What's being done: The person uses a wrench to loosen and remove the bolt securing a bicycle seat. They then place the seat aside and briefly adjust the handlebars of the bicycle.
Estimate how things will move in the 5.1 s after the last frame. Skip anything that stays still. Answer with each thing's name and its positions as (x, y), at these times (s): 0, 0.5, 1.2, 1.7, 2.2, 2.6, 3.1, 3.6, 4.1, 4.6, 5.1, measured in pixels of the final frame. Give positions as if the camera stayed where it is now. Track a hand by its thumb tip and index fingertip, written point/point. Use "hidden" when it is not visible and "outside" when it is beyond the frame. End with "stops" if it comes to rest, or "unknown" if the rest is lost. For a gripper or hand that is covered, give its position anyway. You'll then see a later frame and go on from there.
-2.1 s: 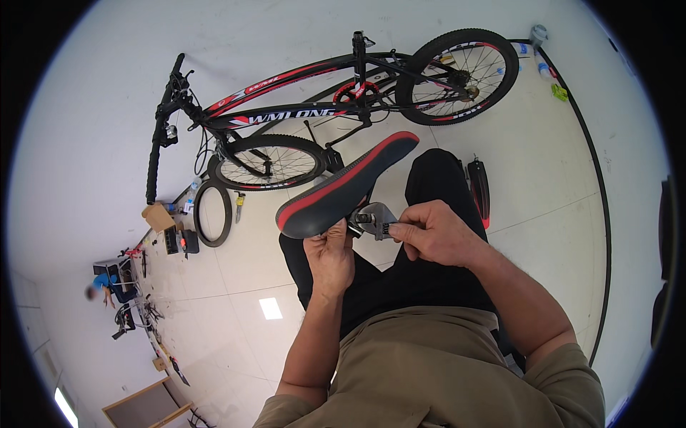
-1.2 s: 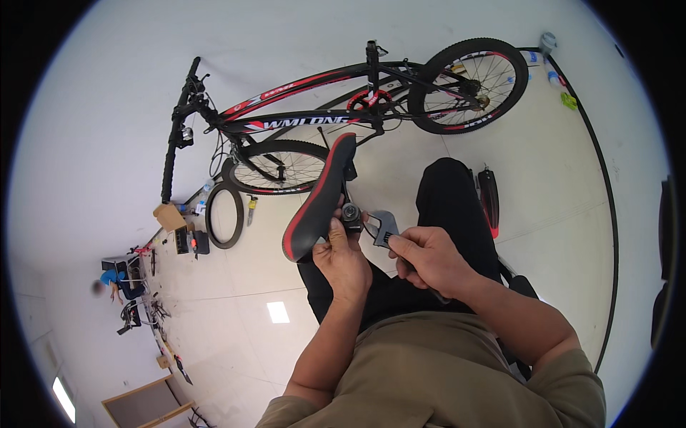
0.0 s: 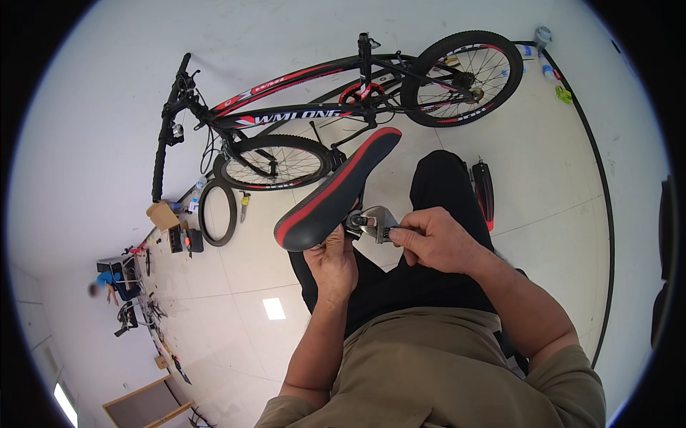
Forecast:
black and red bicycle saddle: (333, 197) (341, 197) (329, 200) (317, 200) (330, 199) (340, 199) (341, 196) (342, 195) (333, 199) (330, 202) (316, 189)
adjustable wrench: (391, 230) (392, 231) (391, 252) (398, 247) (389, 232) (394, 230) (394, 229) (395, 227) (388, 232) (392, 255) (404, 238)
left hand: (335, 221)/(340, 201) (342, 220)/(347, 204) (348, 222)/(345, 208) (335, 217)/(334, 198) (337, 220)/(339, 200) (344, 222)/(346, 203) (345, 218)/(350, 203) (347, 217)/(351, 201) (340, 223)/(341, 207) (349, 222)/(352, 213) (311, 206)/(323, 191)
right hand: (395, 234)/(404, 251) (396, 235)/(406, 252) (386, 234)/(386, 254) (389, 233)/(390, 253) (394, 233)/(402, 249) (399, 231)/(407, 247) (399, 232)/(405, 246) (399, 229)/(409, 245) (391, 235)/(398, 251) (387, 238)/(382, 255) (392, 228)/(395, 240)

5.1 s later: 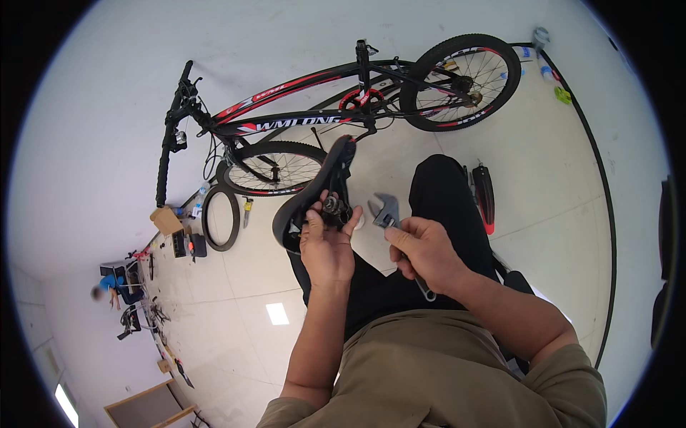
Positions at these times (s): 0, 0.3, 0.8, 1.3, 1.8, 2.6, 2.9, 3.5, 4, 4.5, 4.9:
black and red bicycle saddle: (315, 195) (359, 194) (387, 188) (364, 233) (341, 231) (326, 214) (336, 213) (336, 212) (334, 215) (325, 222) (321, 218)
adjustable wrench: (401, 242) (428, 214) (434, 209) (389, 208) (385, 222) (386, 243) (389, 246) (390, 244) (387, 246) (387, 264) (384, 245)
left hand: (311, 211)/(322, 197) (322, 215)/(336, 202) (350, 223)/(365, 211) (375, 243)/(383, 234) (362, 225)/(378, 220) (337, 206)/(353, 206) (347, 211)/(367, 213) (351, 210)/(372, 218) (348, 208)/(368, 213) (330, 210)/(349, 210) (332, 210)/(348, 211)
right hand: (389, 232)/(393, 244) (407, 203)/(415, 207) (407, 202)/(416, 198) (389, 249)/(393, 221) (388, 239)/(387, 233) (391, 246)/(400, 260) (396, 248)/(405, 261) (396, 248)/(403, 262) (391, 248)/(395, 265) (380, 250)/(376, 268) (386, 249)/(393, 264)

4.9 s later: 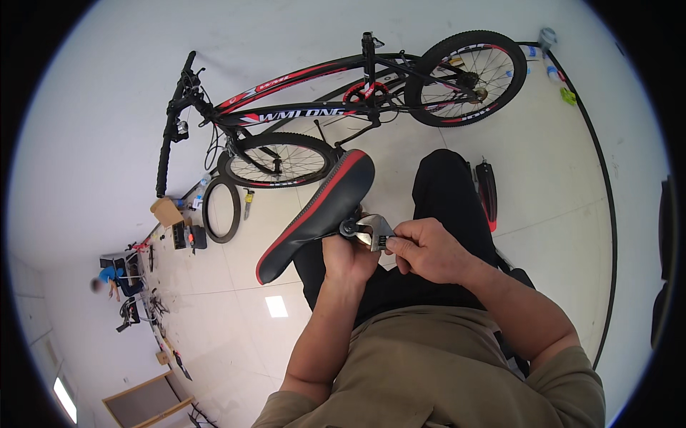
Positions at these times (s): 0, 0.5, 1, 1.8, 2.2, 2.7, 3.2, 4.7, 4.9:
black and red bicycle saddle: (324, 210) (340, 208) (352, 207) (332, 214) (337, 209) (335, 207) (326, 220) (358, 208) (355, 210)
adjustable wrench: (388, 239) (395, 241) (399, 240) (393, 237) (399, 243) (398, 244) (389, 261) (397, 241) (395, 240)
left hand: (336, 202)/(352, 203) (353, 206)/(374, 213) (362, 209)/(379, 222) (348, 208)/(368, 207) (353, 207)/(374, 208) (352, 206)/(370, 208) (336, 213)/(352, 209) (365, 211)/(384, 228) (363, 212)/(379, 231)
right hand: (390, 243)/(396, 258) (401, 244)/(412, 257) (406, 242)/(415, 254) (397, 241)/(401, 257) (398, 243)/(400, 259) (396, 242)/(398, 259) (383, 245)/(380, 263) (406, 243)/(411, 254) (404, 241)/(406, 254)

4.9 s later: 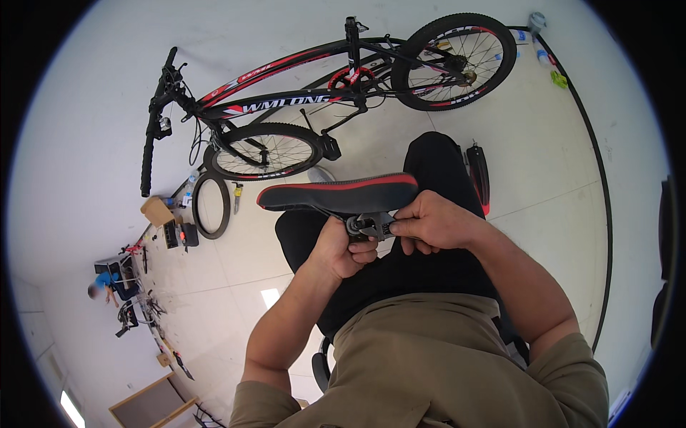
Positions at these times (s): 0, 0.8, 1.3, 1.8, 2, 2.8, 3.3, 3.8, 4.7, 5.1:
black and red bicycle saddle: (344, 197) (344, 193) (331, 198) (303, 208) (301, 202) (330, 198) (338, 196) (327, 198) (315, 210) (310, 201)
adjustable wrench: (386, 227) (383, 223) (380, 225) (385, 239) (377, 228) (384, 225) (384, 225) (382, 224) (383, 248) (377, 228)
left hand: (352, 199)/(370, 218) (356, 202)/(372, 213) (347, 203)/(363, 210) (320, 196)/(335, 194) (321, 193)/(334, 193) (341, 199)/(361, 206) (345, 198)/(364, 212) (342, 198)/(362, 205) (322, 200)/(338, 195) (332, 196)/(347, 198)
right hand: (395, 227)/(399, 240) (393, 225)/(399, 232) (388, 228)/(396, 242) (380, 231)/(382, 250) (381, 229)/(388, 246) (397, 225)/(402, 235) (398, 226)/(400, 233) (393, 228)/(397, 239) (376, 233)/(375, 249) (384, 227)/(393, 240)

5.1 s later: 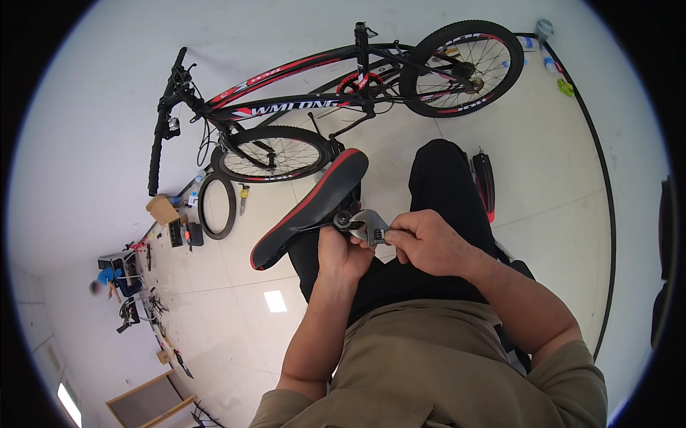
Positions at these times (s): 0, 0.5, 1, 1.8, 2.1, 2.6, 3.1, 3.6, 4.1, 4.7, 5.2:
black and red bicycle saddle: (316, 205) (327, 206) (350, 209) (322, 213) (315, 207) (334, 198) (351, 198) (360, 189) (369, 172) (368, 194) (360, 201)
adjustable wrench: (383, 234) (385, 233) (388, 237) (377, 236) (391, 238) (425, 204) (435, 193) (432, 195) (441, 187) (434, 187) (425, 204)
left hand: (338, 201)/(353, 203) (342, 206)/(361, 209) (362, 216)/(375, 229) (334, 206)/(347, 207) (329, 208)/(343, 205) (351, 216)/(378, 211) (361, 221)/(389, 226) (328, 224)/(371, 224) (345, 227)/(319, 203) (364, 229)/(325, 197) (362, 233)/(324, 202)
right hand: (389, 234)/(398, 246) (395, 233)/(401, 244) (400, 240)/(409, 245) (383, 238)/(385, 252) (384, 235)/(388, 247) (405, 199)/(409, 200) (404, 195)/(420, 191) (410, 181)/(420, 194) (423, 176)/(432, 188) (418, 187)/(420, 193) (410, 190)/(412, 201)

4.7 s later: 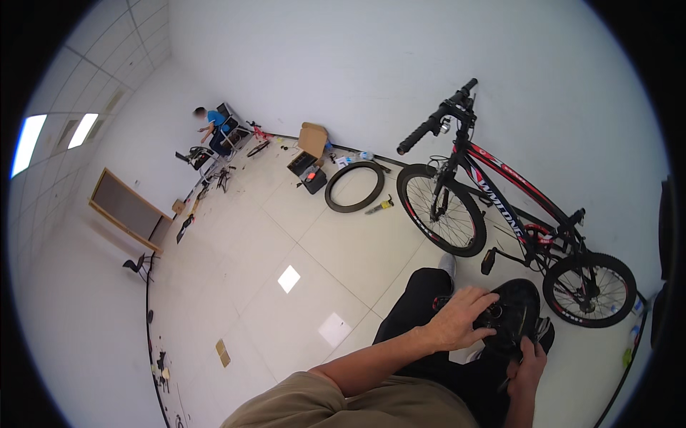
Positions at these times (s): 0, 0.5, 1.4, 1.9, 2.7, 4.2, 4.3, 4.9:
black and red bicycle saddle: (506, 314) (500, 314) (511, 317) (512, 312) (496, 314) (520, 306) (524, 304) (569, 316)
adjustable wrench: (532, 345) (522, 350) (530, 352) (530, 348) (525, 334) (540, 350) (542, 351) (564, 368)
left hand: (487, 331)/(496, 293) (484, 332)/(490, 294) (487, 334)/(499, 292) (478, 327)/(496, 296) (471, 316)/(471, 316) (473, 295)/(478, 288) (470, 290)/(475, 284) (420, 178)/(416, 159)
right hand: (525, 337)/(521, 340) (525, 334)/(516, 341) (536, 330)/(527, 341) (530, 332)/(523, 342) (510, 338)/(507, 348) (541, 335)/(537, 342) (544, 336)/(540, 343) (573, 353)/(566, 356)

